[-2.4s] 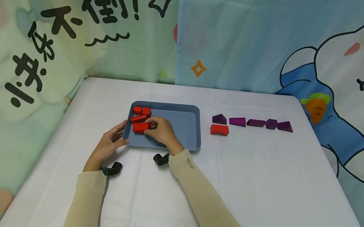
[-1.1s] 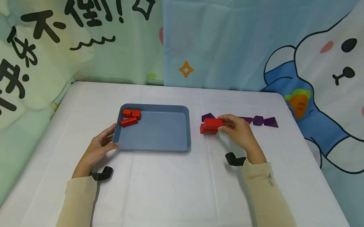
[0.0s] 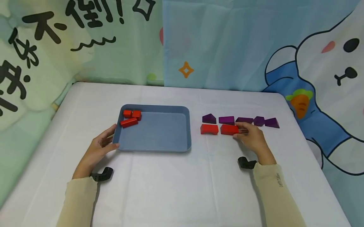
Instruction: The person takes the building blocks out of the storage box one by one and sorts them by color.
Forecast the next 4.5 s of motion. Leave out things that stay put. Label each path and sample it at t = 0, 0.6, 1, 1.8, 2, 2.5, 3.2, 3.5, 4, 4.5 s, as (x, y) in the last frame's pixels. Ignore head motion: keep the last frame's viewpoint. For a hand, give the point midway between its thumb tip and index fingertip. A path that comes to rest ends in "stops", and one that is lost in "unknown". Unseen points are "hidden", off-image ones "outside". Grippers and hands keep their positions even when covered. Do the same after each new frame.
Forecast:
long thin red block: (129, 122) (129, 122) (129, 122) (128, 121) (129, 122) (130, 123) (159, 116) (189, 119) (229, 120) (251, 128)
right hand: (244, 128) (217, 117) (183, 116) (150, 118) (150, 119) (149, 120) (178, 114) (206, 116) (244, 119) (264, 126)

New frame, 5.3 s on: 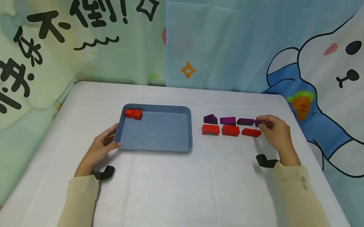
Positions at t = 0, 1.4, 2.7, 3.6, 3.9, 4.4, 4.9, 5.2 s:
chunky short red block: (138, 114) (138, 114) (149, 106) (217, 116) (241, 120) (268, 127) (268, 134) (268, 134)
right hand: (264, 121) (164, 104) (163, 106) (228, 114) (250, 118) (275, 125) (277, 132) (280, 124)

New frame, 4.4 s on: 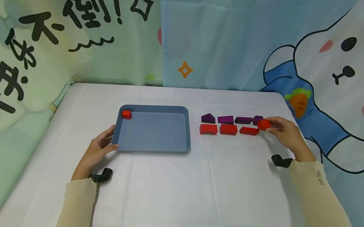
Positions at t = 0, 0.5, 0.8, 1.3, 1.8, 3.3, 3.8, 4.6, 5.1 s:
small red block: (127, 115) (127, 115) (127, 115) (127, 115) (127, 115) (126, 113) (134, 111) (209, 117) (261, 121)
right hand: (271, 123) (273, 130) (277, 122) (235, 109) (191, 104) (142, 112) (150, 108) (221, 114) (267, 119)

